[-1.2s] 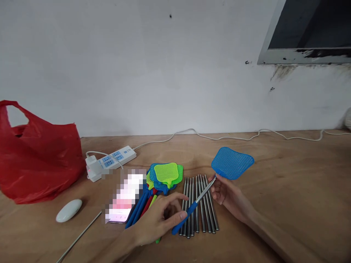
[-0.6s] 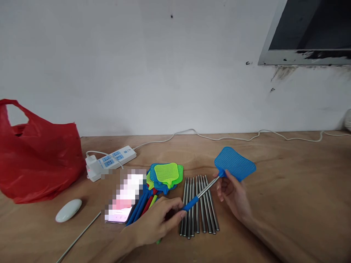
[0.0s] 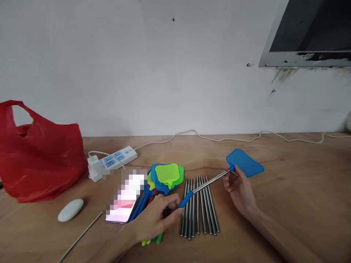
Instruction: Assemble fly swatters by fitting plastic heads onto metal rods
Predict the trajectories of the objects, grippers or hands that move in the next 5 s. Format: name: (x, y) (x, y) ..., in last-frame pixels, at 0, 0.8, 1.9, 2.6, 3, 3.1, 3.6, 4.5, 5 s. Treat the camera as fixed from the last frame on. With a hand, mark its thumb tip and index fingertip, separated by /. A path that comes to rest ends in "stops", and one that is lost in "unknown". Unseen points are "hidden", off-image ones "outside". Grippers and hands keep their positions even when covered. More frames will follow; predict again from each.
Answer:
blue fly swatter with blue handle: (225, 173) (219, 177) (221, 178) (214, 187) (233, 191) (233, 194) (228, 192) stops
lime plastic handle: hidden hidden hidden (148, 228) (148, 228) (148, 228) (148, 228) (148, 228) (164, 217)
left hand: (184, 209)/(175, 217) (182, 206)/(177, 216) (183, 204)/(180, 214) (190, 211)/(188, 221) (173, 193)/(170, 198) (171, 194)/(166, 198) (169, 208)/(162, 197) (169, 197)/(158, 200) (177, 195)/(169, 196)
right hand: (234, 166)/(227, 170) (228, 169)/(221, 174) (231, 168)/(226, 173) (217, 180)/(211, 185) (221, 173)/(232, 186) (219, 176)/(232, 186) (210, 177)/(214, 182) (211, 194)/(216, 200) (210, 190)/(218, 197)

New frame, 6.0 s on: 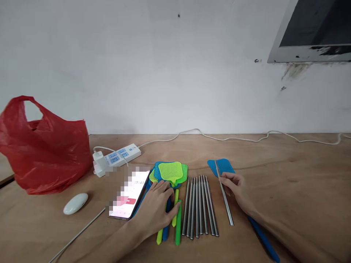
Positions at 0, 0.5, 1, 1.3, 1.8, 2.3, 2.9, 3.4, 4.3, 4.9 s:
telescopic metal rod: (224, 194) (222, 185) (219, 183) (213, 180) (212, 184) (212, 184) (220, 183) (226, 184) (222, 188) (210, 208)
lime plastic handle: (175, 207) (174, 207) (178, 205) (180, 204) (181, 202) (179, 204) (214, 217) (251, 225) (249, 228) (256, 235)
lime swatter head: (171, 172) (171, 172) (171, 172) (171, 172) (171, 172) (171, 172) (172, 171) (176, 180) (177, 186) (176, 183)
left hand: (179, 201)/(173, 205) (176, 206)/(172, 208) (180, 206)/(177, 209) (180, 207)/(180, 208) (180, 206)/(181, 207) (181, 206)/(181, 208) (175, 191)/(177, 177) (167, 195)/(177, 187) (178, 201)/(170, 191) (180, 194)/(169, 186)
right hand: (218, 177)/(226, 189) (219, 174)/(220, 180) (221, 172)/(220, 178) (220, 174)/(214, 177) (220, 175)/(215, 180) (216, 179)/(209, 184) (219, 173)/(216, 185) (218, 171)/(223, 189) (214, 175)/(211, 186) (205, 205)/(195, 210)

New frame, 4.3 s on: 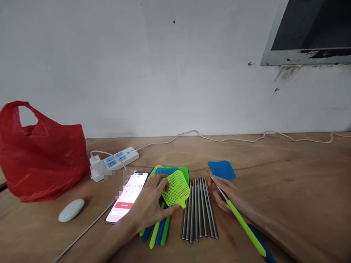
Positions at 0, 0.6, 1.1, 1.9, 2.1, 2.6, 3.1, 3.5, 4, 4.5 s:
telescopic metal rod: (220, 189) (209, 210) (209, 210) (209, 207) (209, 207) (212, 210) (220, 193) (213, 187) (201, 191) (199, 194)
lime plastic handle: (246, 228) (254, 236) (252, 234) (250, 233) (250, 233) (251, 236) (236, 237) (188, 207) (177, 207) (177, 210)
lime swatter head: (175, 188) (175, 185) (174, 185) (170, 183) (170, 183) (175, 187) (207, 159) (239, 172) (231, 175) (228, 176)
left hand: (177, 204)/(168, 194) (178, 197)/(167, 189) (179, 198)/(167, 190) (170, 185)/(165, 167) (169, 185)/(164, 167) (175, 191)/(169, 170) (162, 177)/(164, 171) (182, 197)/(183, 209) (183, 207)/(183, 213) (188, 206)/(185, 211)
right hand: (213, 176)/(210, 188) (204, 207)/(194, 213) (203, 208)/(194, 214) (203, 202)/(195, 209) (202, 204)/(194, 209) (202, 205)/(195, 211) (213, 179)/(213, 185) (218, 173)/(216, 184) (217, 177)/(208, 187) (211, 181)/(205, 188)

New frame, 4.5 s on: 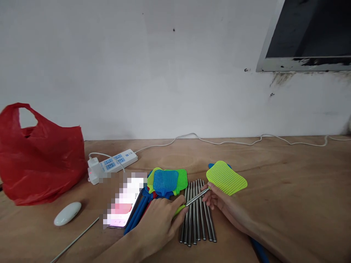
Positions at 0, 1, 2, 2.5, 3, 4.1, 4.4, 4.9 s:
telescopic metal rod: (197, 197) (197, 199) (192, 191) (192, 194) (195, 192) (224, 202) stops
lime plastic handle: (175, 213) (161, 224) (155, 210) (168, 210) (173, 207) (234, 239) stops
lime swatter head: (226, 178) (238, 168) (234, 170) (222, 175) (226, 171) (216, 172) stops
telescopic metal rod: (210, 211) (210, 211) (210, 211) (210, 211) (210, 211) (210, 211) (210, 211) (218, 209)
green plastic handle: (164, 227) (164, 227) (164, 227) (164, 227) hidden (165, 225) (168, 222) (170, 216)
left hand: (186, 209)/(183, 214) (171, 222)/(173, 230) (166, 209)/(164, 219) (179, 209)/(179, 217) (184, 207)/(185, 216) (172, 214)/(164, 220) (173, 218)/(167, 219) (174, 216)/(169, 222)
right hand: (210, 183)/(203, 191) (223, 172)/(221, 178) (227, 172)/(215, 180) (211, 179)/(207, 197) (205, 180)/(202, 189) (214, 185)/(221, 192) (209, 198)/(214, 202) (212, 196)/(220, 202)

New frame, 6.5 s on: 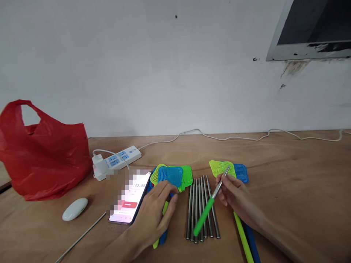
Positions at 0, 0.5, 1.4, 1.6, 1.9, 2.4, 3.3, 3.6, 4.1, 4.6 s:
telescopic metal rod: (220, 184) (228, 185) (226, 189) (226, 189) (226, 189) (211, 205) (213, 204) (214, 203) (215, 207) (221, 194)
green plastic handle: (204, 216) (246, 230) (260, 232) (260, 232) (267, 229) (255, 228) (256, 227) (258, 229) (260, 237) (238, 236)
blue swatter head: (171, 177) (171, 183) (173, 187) (174, 187) (174, 181) (175, 184) (173, 181) (173, 181) (177, 185) (206, 155)
left hand: (174, 198)/(178, 196) (164, 195)/(171, 185) (169, 202)/(167, 189) (168, 205)/(167, 190) (174, 198)/(167, 183) (177, 195)/(169, 182) (172, 183)/(165, 168) (172, 183)/(167, 169) (174, 188)/(169, 172) (170, 179)/(171, 173)
right hand: (220, 176)/(216, 184) (221, 172)/(222, 184) (217, 176)/(214, 187) (217, 178)/(211, 185) (216, 179)/(207, 186) (212, 209)/(202, 205) (209, 203)/(212, 204) (210, 204)/(211, 205) (208, 204)/(212, 207) (214, 181)/(213, 189)

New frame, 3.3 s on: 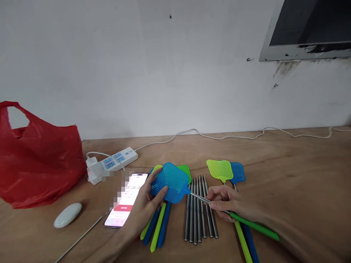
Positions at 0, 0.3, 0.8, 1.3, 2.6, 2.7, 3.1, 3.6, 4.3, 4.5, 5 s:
telescopic metal rod: (211, 204) (212, 203) (213, 207) (219, 193) (219, 175) (213, 182) (207, 190) (197, 200) (201, 196) (199, 199) (203, 211)
green plastic handle: (254, 226) (256, 227) (258, 235) (236, 236) (176, 206) (176, 205) (173, 210) (173, 215) (175, 211) (173, 216) (160, 235)
blue swatter head: (171, 183) (171, 183) (174, 187) (203, 155) (267, 163) (257, 164) (249, 167) (235, 179) (241, 174) (241, 177) (259, 183)
left hand: (170, 185)/(162, 169) (169, 184)/(165, 171) (171, 189)/(167, 173) (167, 181)/(168, 174) (180, 204)/(179, 213) (181, 204)/(179, 212) (182, 206)/(179, 215) (187, 211)/(184, 220) (188, 208)/(184, 220) (188, 210)/(185, 222) (174, 231)/(172, 241)
right hand: (208, 203)/(210, 204) (208, 204)/(210, 206) (206, 204)/(211, 207) (212, 181)/(211, 189) (245, 159)/(241, 166) (240, 162)/(235, 169) (231, 167)/(226, 176) (211, 190)/(204, 194) (217, 183)/(214, 186) (216, 186)/(213, 187) (232, 190)/(230, 191)

